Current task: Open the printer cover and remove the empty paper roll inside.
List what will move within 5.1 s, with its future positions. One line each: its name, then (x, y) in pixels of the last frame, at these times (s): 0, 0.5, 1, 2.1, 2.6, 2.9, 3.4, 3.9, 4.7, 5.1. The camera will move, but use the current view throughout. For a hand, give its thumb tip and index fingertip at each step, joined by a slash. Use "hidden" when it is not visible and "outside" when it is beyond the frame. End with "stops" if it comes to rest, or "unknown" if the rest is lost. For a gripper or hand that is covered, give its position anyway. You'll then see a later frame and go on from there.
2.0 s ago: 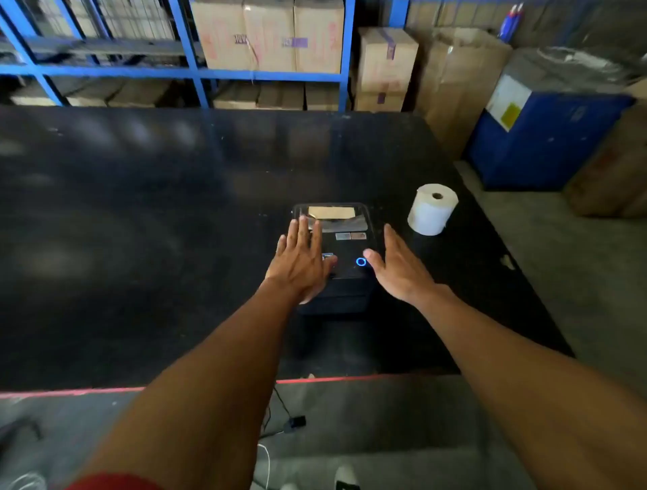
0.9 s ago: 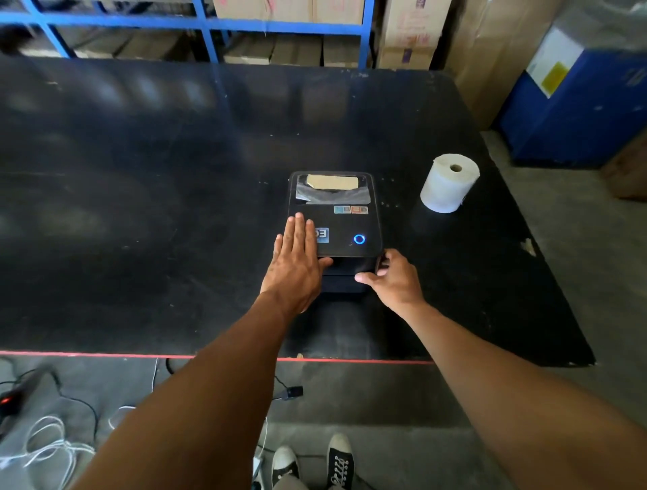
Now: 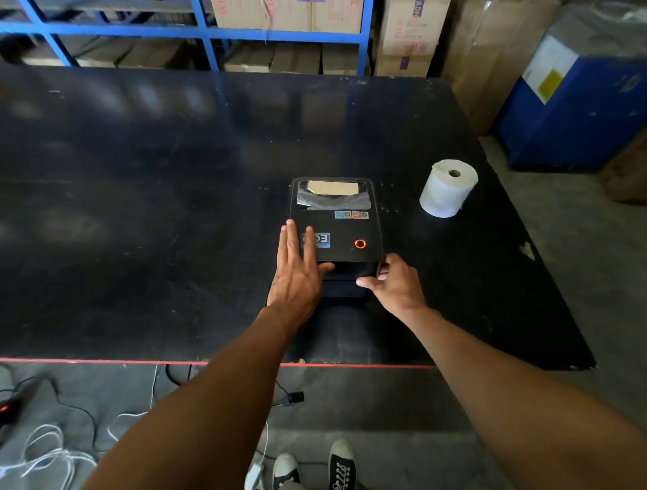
black printer cover: (336, 221) (334, 221) (334, 203) (331, 140) (332, 127) (333, 127) (334, 131) (332, 136) stops
empty brown cardboard core: hidden hidden hidden (333, 216) (333, 216) (333, 216) (333, 216) (333, 216) (335, 211) (340, 188)
flat black roll guide plate: hidden hidden hidden hidden hidden hidden hidden (304, 215) (307, 206) (307, 180)
flat black roll guide plate: hidden hidden hidden hidden hidden hidden hidden (361, 215) (363, 206) (374, 182)
left hand: (328, 259)/(299, 230) (324, 266)/(283, 242) (324, 224)/(292, 218) (296, 141)/(298, 150) (297, 109)/(292, 131) (300, 103)/(294, 131) (292, 127)/(285, 149) (299, 228)/(298, 212) (314, 211)/(305, 199) (314, 176)/(312, 178)
right hand: (356, 282)/(375, 270) (348, 276)/(371, 268) (352, 239)/(372, 243) (372, 139)/(374, 154) (370, 110)/(377, 132) (368, 106)/(379, 128) (383, 123)/(376, 149) (360, 231)/(367, 213) (353, 217)/(360, 202) (362, 193)/(363, 197)

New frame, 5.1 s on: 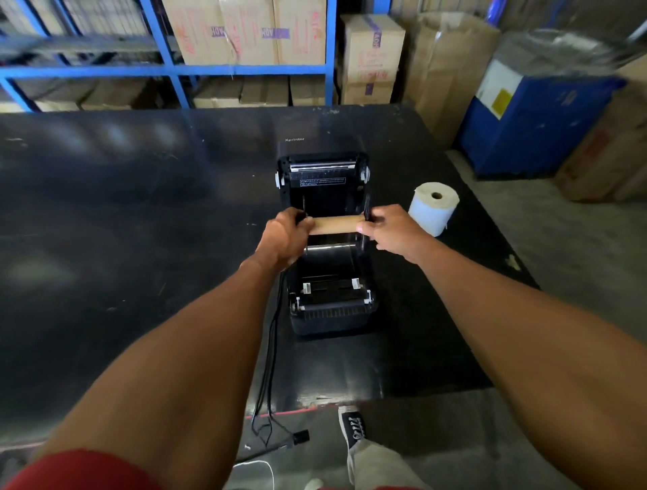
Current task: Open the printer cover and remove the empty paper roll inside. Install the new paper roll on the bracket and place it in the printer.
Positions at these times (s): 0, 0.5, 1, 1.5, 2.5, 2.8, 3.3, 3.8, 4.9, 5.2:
empty brown cardboard core: (336, 224) (390, 254) (444, 295) (436, 301) (440, 299) (431, 297) (427, 297) (427, 305) (448, 298) (434, 314)
black plastic roll spindle: hidden hidden hidden (469, 298) (469, 293) (465, 282) (469, 315) (469, 302) stops
flat black roll guide plate: (302, 219) (355, 245) (411, 291) (414, 306) (416, 307) (402, 299) (400, 293) hidden (401, 299) (414, 322)
flat black roll guide plate: (368, 216) (420, 256) (475, 298) (463, 302) hidden hidden hidden hidden hidden hidden
left hand: (309, 215)/(306, 216) (366, 238)/(364, 250) (416, 283)/(420, 293) (415, 292)/(418, 300) (417, 292)/(420, 300) (410, 293)/(412, 302) (402, 285)/(403, 294) (405, 291)/(409, 302) (400, 303)/(390, 306) (411, 318)/(394, 315)
right hand: (358, 227)/(358, 230) (416, 239)/(411, 252) (465, 280)/(464, 289) (456, 311)/(468, 307) (463, 292)/(462, 298) (473, 275)/(469, 277) (457, 294)/(455, 291) (449, 315)/(453, 299) (450, 306)/(454, 305) (433, 324)/(444, 317)

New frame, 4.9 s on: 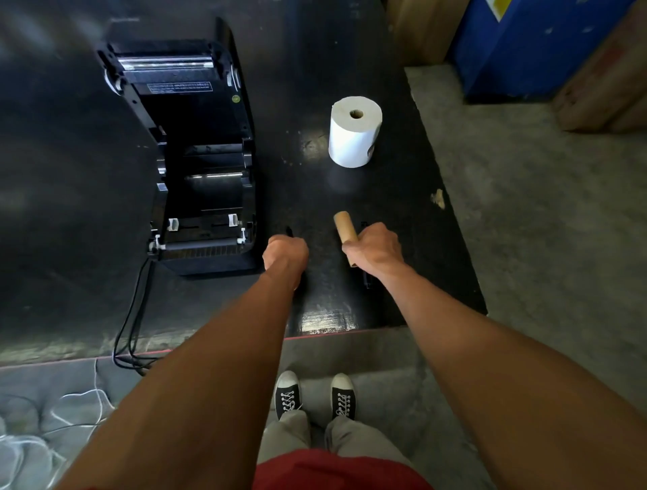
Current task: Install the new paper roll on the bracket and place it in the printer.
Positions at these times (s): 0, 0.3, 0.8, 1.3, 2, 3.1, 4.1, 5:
empty brown cardboard core: (348, 237) (333, 254) (332, 254) (336, 254) stops
white paper roll: (354, 131) (354, 131) (354, 131) (354, 131) (354, 131) (357, 132) (384, 153) (387, 134)
flat black roll guide plate: (290, 238) (304, 263) (307, 269) stops
small strip of brown tape: hidden hidden hidden hidden hidden (367, 156) (378, 173) (388, 140)
left hand: (291, 242)/(287, 244) (306, 259)/(292, 254) (303, 262)/(287, 260) (293, 233)/(295, 237) (310, 124)/(306, 138) (331, 127)/(335, 139) (356, 192)/(344, 115) (375, 158)/(373, 141)
right hand: (346, 247)/(355, 245) (328, 265)/(344, 258) (323, 262)/(344, 263) (334, 242)/(351, 245) (377, 134)/(387, 149) (358, 117)/(375, 120) (409, 152)/(387, 170) (411, 133)/(398, 173)

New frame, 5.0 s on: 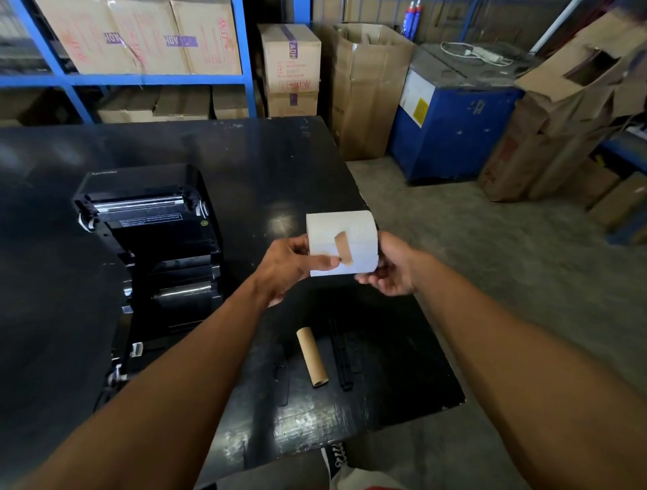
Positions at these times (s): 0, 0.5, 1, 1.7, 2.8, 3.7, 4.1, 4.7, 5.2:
white paper roll: (342, 242) (312, 266) (298, 271) (296, 255) (298, 264) (298, 277) (303, 272) (311, 268) (306, 267)
black plastic roll spindle: (340, 353) (340, 353) (340, 353) (340, 353) (340, 353) (359, 262) (359, 260) (344, 260) (341, 255)
small strip of brown tape: (344, 248) (318, 269) (324, 256) (338, 280) (333, 279) (333, 279) hidden hidden hidden
left hand: (334, 267)/(331, 250) (311, 286)/(304, 276) (298, 294)/(292, 274) (295, 282)/(292, 260) (296, 289)/(292, 268) (293, 307)/(289, 283) (299, 300)/(295, 279) (306, 294)/(300, 275) (303, 290)/(296, 275)
right hand: (363, 239)/(357, 272) (319, 268)/(314, 259) (327, 255)/(326, 250) (341, 279)/(334, 276) (335, 301)/(343, 295) (381, 253)/(385, 255) (378, 254)/(386, 252) (348, 248)/(354, 252) (344, 250)/(349, 252)

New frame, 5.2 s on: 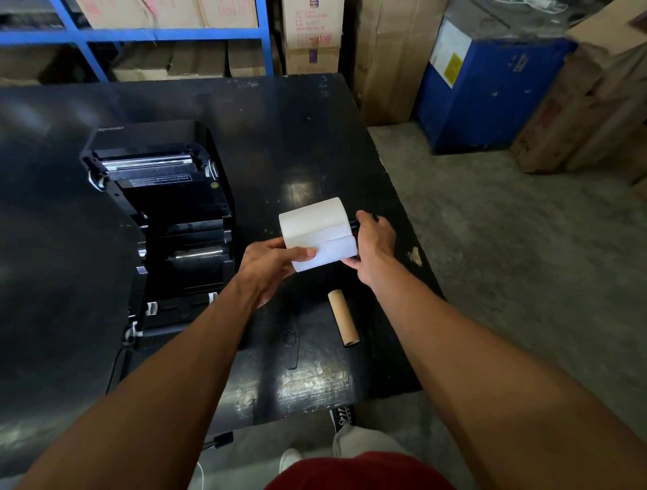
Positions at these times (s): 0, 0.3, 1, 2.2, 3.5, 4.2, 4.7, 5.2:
white paper roll: (317, 234) (313, 233) (321, 235) (329, 233) (340, 229) (324, 230) (310, 231) (308, 231)
black plastic roll spindle: (355, 223) (356, 224) (359, 225) (374, 236) (302, 231) (280, 240) (269, 242) (263, 240)
left hand: (314, 258)/(307, 243) (315, 254)/(307, 243) (321, 252)/(312, 241) (317, 230)/(308, 237) (324, 210)/(317, 212) (309, 214)/(310, 232) (295, 217)/(299, 233) (293, 218)/(293, 223)
right hand: (358, 218)/(364, 220) (356, 212)/(363, 217) (357, 213)/(351, 221) (350, 211)/(355, 229) (358, 201)/(347, 213) (334, 195)/(333, 202) (345, 220)/(335, 219) (343, 223)/(330, 223)

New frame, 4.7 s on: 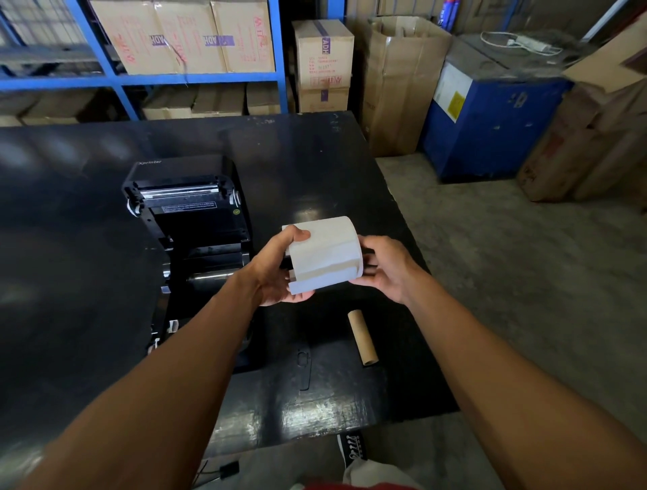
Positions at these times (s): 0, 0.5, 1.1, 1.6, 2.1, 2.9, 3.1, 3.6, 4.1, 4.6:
white paper roll: (325, 254) (322, 253) (318, 266) (330, 250) (318, 244) (298, 255) (301, 256) (298, 250) (303, 234) (310, 233)
black plastic roll spindle: (286, 263) (281, 261) hidden hidden hidden (335, 249) (340, 249) (336, 244) (343, 229) (348, 228)
flat black roll guide plate: (303, 361) (303, 361) (303, 361) (303, 361) (303, 361) (303, 361) (303, 361) (310, 372) (353, 290) (361, 231)
left hand: (311, 240)/(313, 255) (310, 241)/(308, 246) (308, 258)/(302, 262) (321, 239)/(320, 247) (307, 236)/(309, 241) (282, 251)/(290, 250) (286, 252)/(293, 251) (282, 245)/(290, 244) (284, 231)/(293, 229) (294, 226)/(304, 226)
right hand: (357, 244)/(347, 243) (355, 246)/(342, 246) (353, 260)/(345, 267) (362, 246)/(354, 250) (370, 225)/(355, 243) (288, 361)/(313, 350) (291, 359)/(308, 354) (304, 361)/(322, 343) (351, 292)/(344, 290) (367, 222)/(344, 224)

